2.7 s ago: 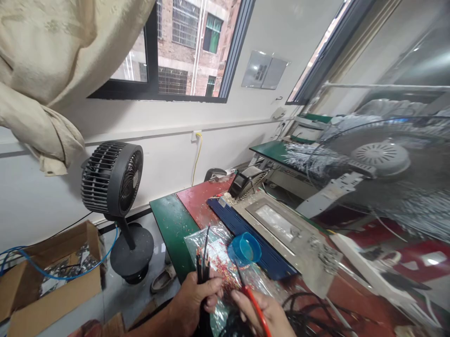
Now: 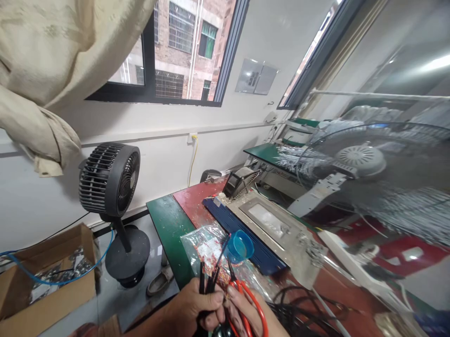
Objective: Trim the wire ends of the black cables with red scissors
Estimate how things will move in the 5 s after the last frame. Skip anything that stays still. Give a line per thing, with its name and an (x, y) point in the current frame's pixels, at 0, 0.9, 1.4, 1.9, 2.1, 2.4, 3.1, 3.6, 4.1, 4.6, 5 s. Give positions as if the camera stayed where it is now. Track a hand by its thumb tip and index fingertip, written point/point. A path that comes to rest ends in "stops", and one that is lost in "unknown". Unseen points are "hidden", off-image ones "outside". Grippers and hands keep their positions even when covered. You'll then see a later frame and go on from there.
red-handled scissors: (237, 286) (239, 284) (258, 276) (276, 268) (282, 266) (262, 257) (262, 253) (316, 230) (298, 229) stops
bundle of black cables: (207, 288) (200, 282) (199, 281) (190, 279) (190, 277) (190, 278) (189, 278) (193, 276) stops
single black cable: hidden hidden hidden hidden (275, 278) (258, 268) (258, 264) (307, 240) (294, 237) stops
left hand: (222, 293)/(221, 314) (216, 277)/(218, 286) (206, 267)/(215, 277) (202, 269)/(209, 279) (198, 267)/(210, 280) (195, 262)/(208, 283) (200, 266)/(199, 296) (202, 267)/(201, 297) stops
right hand: (228, 285)/(230, 317) (221, 291)/(223, 303) unknown

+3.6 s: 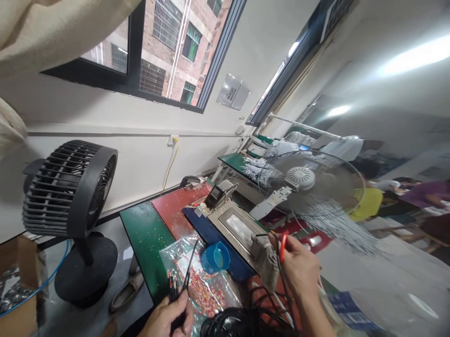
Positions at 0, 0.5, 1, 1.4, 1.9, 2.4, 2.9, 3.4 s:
red-handled scissors: (283, 244) (268, 241) (268, 240) (269, 242) (266, 241) (267, 241) (260, 240) (265, 243)
single black cable: (276, 253) (264, 248) stops
left hand: (186, 291)/(185, 327) (188, 289)/(187, 326) (188, 290)/(186, 327) (188, 290)/(186, 323) (188, 290)/(187, 326) (188, 290)/(186, 322) (187, 291)/(190, 317) (187, 290)/(186, 327)
right hand: (269, 234)/(271, 241) (261, 233)/(260, 238) (260, 234)/(260, 237) (261, 233)/(261, 241) (259, 234)/(259, 239) (260, 235)/(258, 239) (258, 239)/(256, 243) (260, 240)/(258, 240)

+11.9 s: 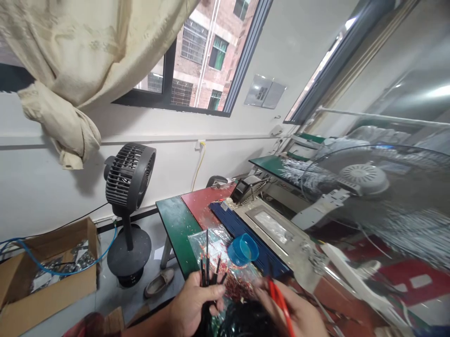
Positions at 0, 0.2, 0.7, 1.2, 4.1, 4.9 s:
red-handled scissors: (276, 294) (252, 280) (257, 286) (258, 284) (261, 286) hidden
bundle of black cables: (207, 286) (209, 288) (216, 288) (216, 285) (211, 279) (199, 267)
left hand: (227, 290)/(223, 287) (230, 294)/(225, 293) (237, 293)/(230, 298) (234, 281)/(228, 291) (235, 286)/(232, 292) (223, 264)/(220, 267)
right hand: (255, 294)/(256, 290) (234, 279)/(229, 278) (238, 285)/(234, 288) (241, 281)/(238, 292) (240, 290)/(235, 281) unknown

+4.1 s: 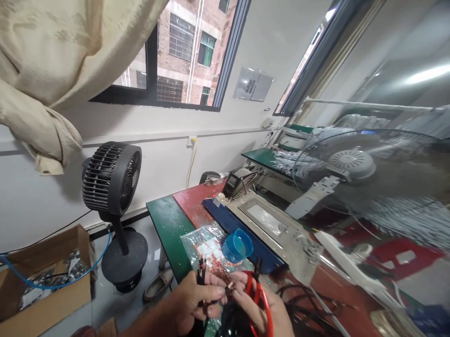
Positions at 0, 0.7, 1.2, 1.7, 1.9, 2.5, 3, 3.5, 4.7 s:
red-handled scissors: (255, 285) hidden hidden (240, 291) (246, 284) (242, 286) (247, 284) (242, 285) (240, 285)
bundle of black cables: (201, 283) (189, 270) (192, 270) (194, 274) (200, 283) (203, 286) (205, 286) (195, 277) (204, 288)
left hand: (226, 289)/(224, 294) (213, 265)/(212, 268) (219, 270)/(215, 275) (221, 277)/(219, 278) (229, 294)/(229, 294) (228, 292)/(227, 304) (229, 287)/(227, 305) (217, 272)/(216, 278) (227, 292)/(226, 307)

